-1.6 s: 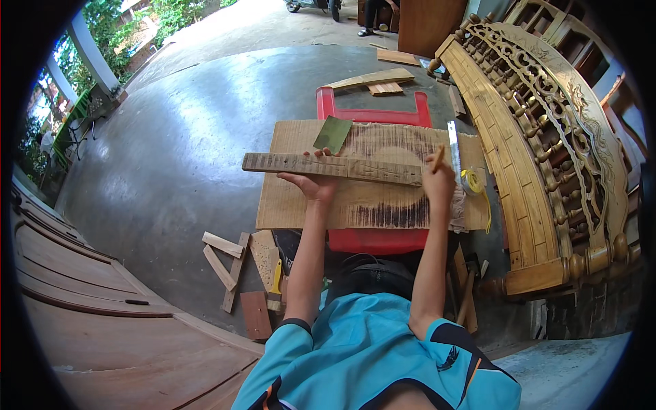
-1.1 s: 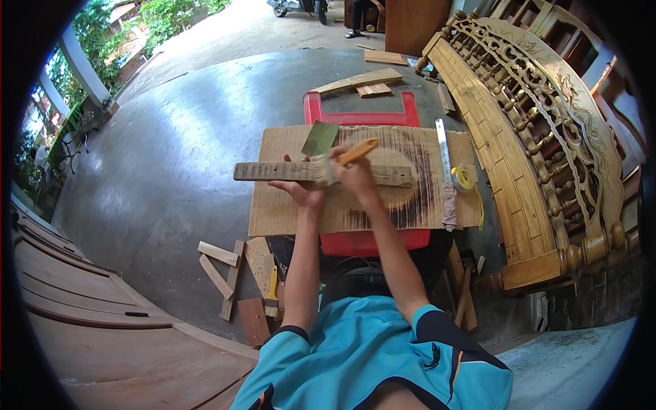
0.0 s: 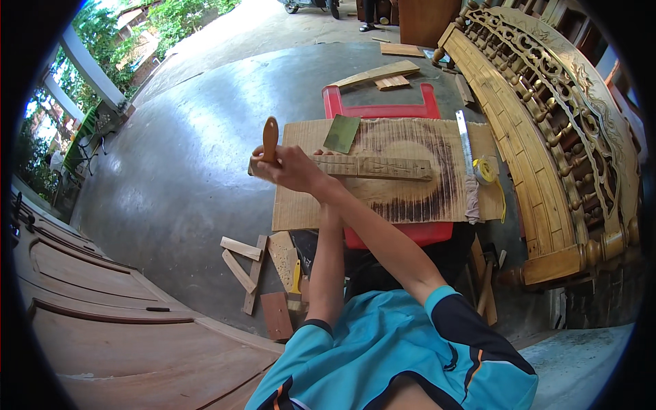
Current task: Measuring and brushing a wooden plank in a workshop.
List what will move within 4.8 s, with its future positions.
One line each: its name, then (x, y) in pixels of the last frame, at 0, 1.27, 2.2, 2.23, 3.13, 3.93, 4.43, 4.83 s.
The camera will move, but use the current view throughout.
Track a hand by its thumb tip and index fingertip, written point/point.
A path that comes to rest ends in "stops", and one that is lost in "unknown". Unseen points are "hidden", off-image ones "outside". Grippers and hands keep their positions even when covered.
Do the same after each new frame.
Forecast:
long wooden plank with dark marks: (340, 166) (364, 166) (363, 167) (364, 167) (372, 175) (365, 179) (368, 178) (371, 177)
paintbrush with orange wooden handle: (270, 150) (401, 147) (275, 155) (262, 158) (322, 188) (424, 188) (362, 178) (347, 174)
left hand: (302, 175)/(314, 157) (328, 178)/(335, 179) (317, 153)/(317, 142) (297, 149)/(296, 141) (318, 172)/(313, 162) (427, 183)/(430, 168) (381, 172)/(381, 164) (375, 166)/(373, 156)
right hand: (260, 167)/(256, 159) (390, 153)/(396, 154) (425, 177)/(435, 160) (426, 177)/(434, 160) (433, 187)/(437, 173) (428, 190)/(433, 171) stops

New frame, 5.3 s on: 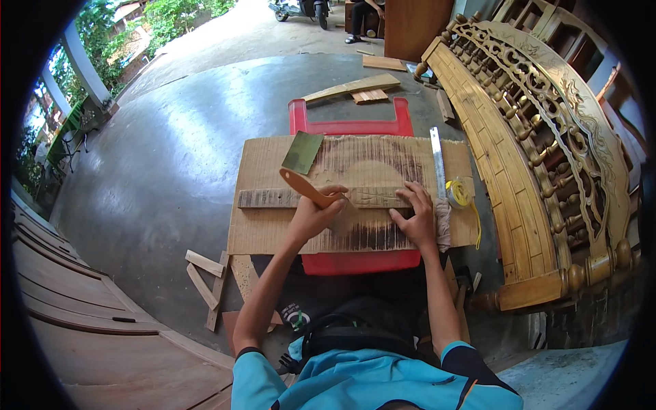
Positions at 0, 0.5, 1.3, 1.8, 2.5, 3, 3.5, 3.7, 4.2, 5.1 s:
paintbrush with orange wooden handle: (318, 197) (321, 184) (389, 212) (393, 241) (403, 188) (406, 180) (399, 179) (398, 175) (380, 173) (355, 172)
left hand: (337, 193)/(340, 181) (336, 184)/(336, 173) (372, 229)/(365, 229) (343, 214)/(344, 187) (345, 201)/(333, 179) (346, 200)/(334, 178) (346, 200)/(334, 179) (346, 201)/(335, 179) (346, 200)/(338, 177) (339, 198)/(336, 176)
right hand: (393, 210)/(400, 192) (394, 210)/(401, 193) (385, 222)/(398, 197) (372, 242)/(380, 226) (387, 201)/(392, 182) (404, 180)/(403, 164) (397, 179)/(396, 162) (398, 168)/(395, 152) (374, 178)/(369, 161) (354, 180)/(353, 165)

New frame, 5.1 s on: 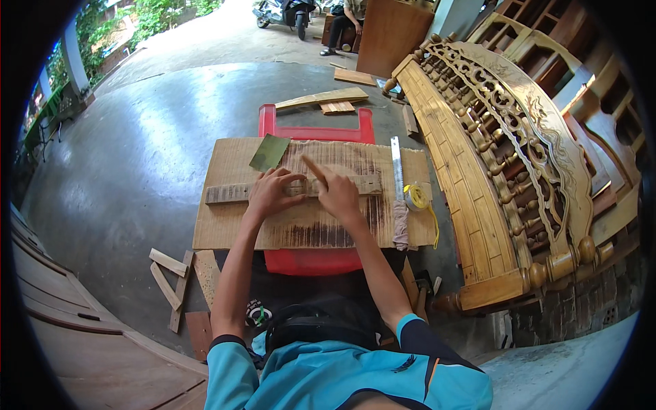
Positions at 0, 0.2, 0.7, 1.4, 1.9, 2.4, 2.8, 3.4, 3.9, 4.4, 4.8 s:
paintbrush with orange wooden handle: (318, 174) (313, 172) (328, 167) (297, 174) (321, 173) (328, 178) (309, 171) (354, 167) (307, 176) (334, 162) (323, 174)
right hand: (317, 181)/(316, 168) (310, 184)/(311, 169) (322, 181)/(324, 168) (299, 189)/(297, 176) (320, 185)/(320, 174) (329, 186)/(327, 174) (306, 184)/(306, 174) (349, 180)/(352, 171) (312, 185)/(312, 173) (323, 172)/(323, 157) (316, 182)/(314, 163)

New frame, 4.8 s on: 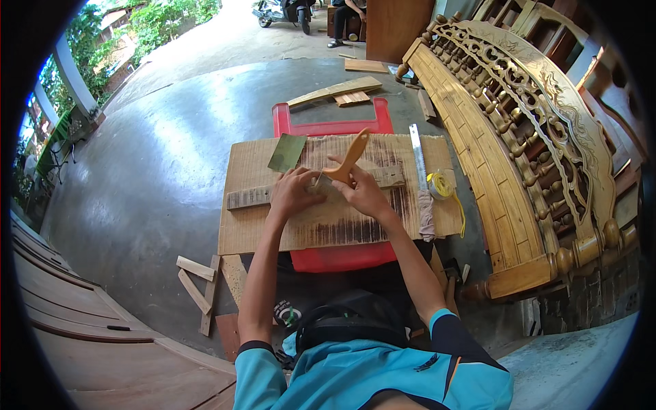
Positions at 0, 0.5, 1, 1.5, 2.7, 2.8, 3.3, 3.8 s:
paintbrush with orange wooden handle: (343, 169) (379, 166) (373, 171) (325, 194) (258, 212) (233, 200) (269, 209) (298, 199)
left hand: (324, 198)/(320, 175) (325, 198)/(320, 175) (327, 198)/(322, 175) (330, 213)/(328, 174) (261, 195)/(264, 188) (256, 193)/(259, 186) (282, 200)/(288, 188) (309, 192)/(314, 172)
right hand: (337, 179)/(333, 159) (374, 171)/(371, 153) (371, 177)/(366, 160) (318, 210)/(313, 195) (359, 197)/(371, 166) stops

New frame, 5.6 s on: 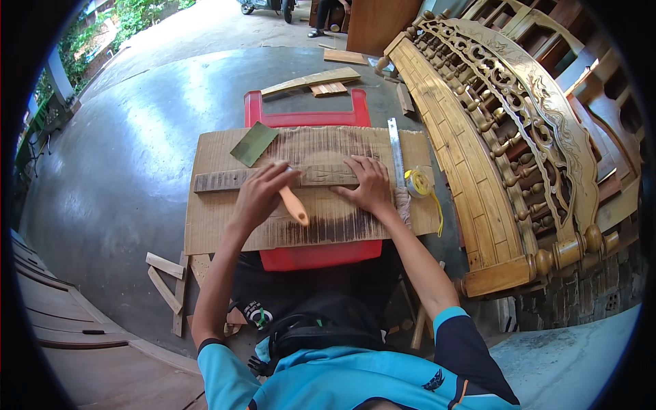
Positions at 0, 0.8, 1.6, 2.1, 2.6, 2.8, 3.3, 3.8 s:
long wooden plank with dark marks: (289, 176) (283, 178) (286, 179) (287, 189) stops
paintbrush with orange wooden handle: (288, 198) (327, 190) (293, 179) (319, 198) (359, 190) (362, 185) (372, 180) (368, 181)
left hand: (281, 188)/(295, 170) (313, 191)/(324, 169) (309, 181)/(311, 177) (330, 218)/(317, 200) (303, 199)/(299, 177) stops
right hand: (335, 189)/(347, 158) (338, 188)/(352, 162) (337, 189)/(351, 160) (320, 240)/(308, 224) (361, 191)/(359, 169) (363, 178)/(363, 162) (354, 184)/(351, 168) (355, 177)/(355, 167)

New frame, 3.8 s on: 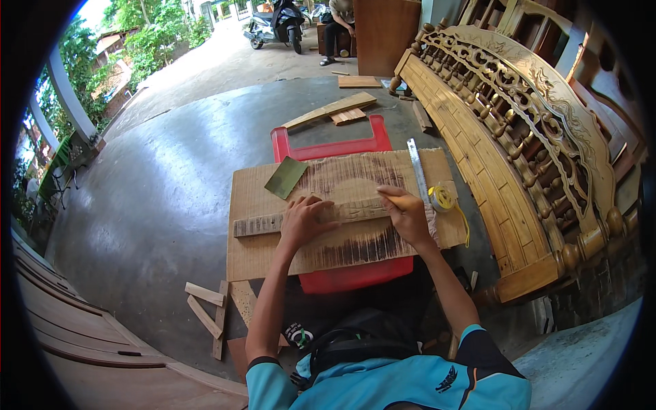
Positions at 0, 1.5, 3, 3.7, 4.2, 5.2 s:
paintbrush with orange wooden handle: (394, 202) (380, 234) (319, 214) (249, 200) (308, 227) (360, 194)
left hand: (335, 225)/(328, 204) (333, 227)/(330, 204) (325, 233)/(330, 208) (273, 207)/(268, 193) (302, 232)/(305, 216) (362, 201)/(355, 182)
right hand: (381, 200)/(380, 190) (378, 220)/(372, 205) (307, 229)/(310, 206) (366, 223)/(375, 193) stops

